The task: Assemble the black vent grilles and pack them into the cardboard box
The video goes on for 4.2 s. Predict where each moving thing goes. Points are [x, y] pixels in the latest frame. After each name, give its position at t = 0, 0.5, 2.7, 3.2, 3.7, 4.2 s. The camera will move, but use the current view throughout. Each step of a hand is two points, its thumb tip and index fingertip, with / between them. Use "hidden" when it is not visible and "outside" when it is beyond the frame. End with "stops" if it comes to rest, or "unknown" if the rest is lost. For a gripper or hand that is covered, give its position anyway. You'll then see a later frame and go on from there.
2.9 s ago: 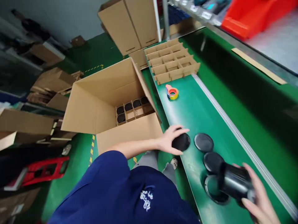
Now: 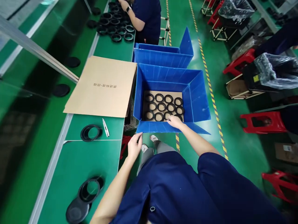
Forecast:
bunch of black plastic rings: [154, 111] [158, 106] outside hidden hidden hidden
bunch of black plastic rings: [173, 113] [176, 109] [61, 177] [61, 179] [70, 174] [70, 174]
left hand: [141, 136]/[143, 133] [158, 117]/[159, 111] outside unknown
right hand: [167, 120]/[167, 119] [175, 115]/[176, 112] [63, 185]/[58, 181] [61, 190]/[58, 177] [144, 103]/[143, 105] [171, 98]/[176, 97]

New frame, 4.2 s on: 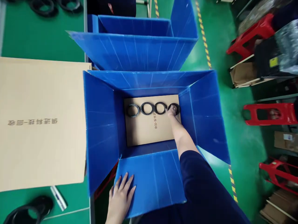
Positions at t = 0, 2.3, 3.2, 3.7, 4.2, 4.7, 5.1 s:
bunch of black plastic rings: [154, 109] hidden outside stops
left hand: [132, 188]/[132, 176] outside outside unknown

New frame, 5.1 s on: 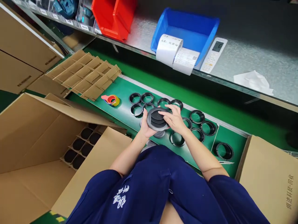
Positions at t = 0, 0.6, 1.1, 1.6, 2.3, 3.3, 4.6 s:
round black louvred grille: [159, 133] [159, 133] [159, 133] [159, 133] hidden [159, 130] [137, 121]
round black louvred grille: [158, 119] [132, 113] [131, 117] [135, 99] [129, 93] [131, 95] [131, 95]
left hand: [146, 109]/[160, 107] [117, 106]/[132, 103] [123, 108]/[131, 108] [116, 116]/[124, 116] [125, 123]/[127, 121] [157, 130]/[153, 132] [127, 116]/[137, 114]
right hand: [164, 116]/[159, 113] [135, 103]/[131, 108] [127, 125]/[126, 112] [130, 104]/[132, 92] [127, 96]/[129, 91] [161, 129]/[162, 125] [146, 110]/[138, 114]

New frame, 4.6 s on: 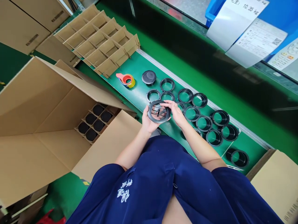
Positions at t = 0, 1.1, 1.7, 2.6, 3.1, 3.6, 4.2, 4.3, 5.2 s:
round black louvred grille: [160, 114] [160, 114] [162, 113] [169, 121] [167, 117] [164, 99] [157, 103] [156, 104] [160, 110]
round black louvred grille: [159, 112] [145, 93] [146, 94] [146, 94] [146, 94] [146, 94] [146, 94] [146, 94] [140, 115]
left hand: [148, 105]/[160, 104] [133, 115]/[136, 113] [159, 113]/[156, 112] [157, 112]/[169, 111] [153, 108]/[168, 108] [147, 105]/[155, 106] [141, 114]/[144, 116] [141, 111]/[143, 114] [142, 125]/[134, 108]
right hand: [174, 103]/[160, 104] [135, 94]/[137, 85] [168, 116]/[168, 118] [181, 119]/[170, 116] [182, 113]/[169, 110] [158, 109]/[165, 94] [151, 104]/[157, 94] [152, 105]/[156, 95] [155, 115]/[158, 102]

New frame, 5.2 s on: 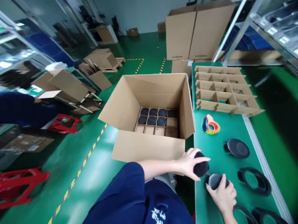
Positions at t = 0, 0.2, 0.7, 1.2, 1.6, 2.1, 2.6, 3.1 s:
round black louvred grille: [217, 182] [205, 178] [167, 118] [172, 123] [171, 123] [170, 120] stops
round black louvred grille: [201, 166] [153, 135] [141, 119] [139, 131] [141, 135] [141, 132] [140, 127] [140, 127]
round black louvred grille: [237, 148] [237, 148] [237, 148] hidden hidden hidden [232, 142] [215, 179]
left hand: [197, 179]/[207, 158] [155, 145]/[152, 129] [143, 120]/[138, 112] [140, 130]/[139, 122] [142, 133]/[142, 126] unknown
right hand: [206, 178]/[223, 173] [200, 181]/[214, 169] [163, 122]/[172, 114] [169, 123]/[173, 119] [169, 123]/[173, 120] unknown

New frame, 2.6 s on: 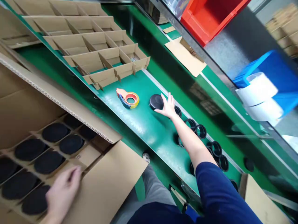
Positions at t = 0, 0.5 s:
round black louvred grille: [157, 102] [169, 146]
left hand: [83, 171]/[88, 160] [87, 203]/[65, 199]
right hand: [155, 109]/[163, 95] [172, 156]/[162, 134]

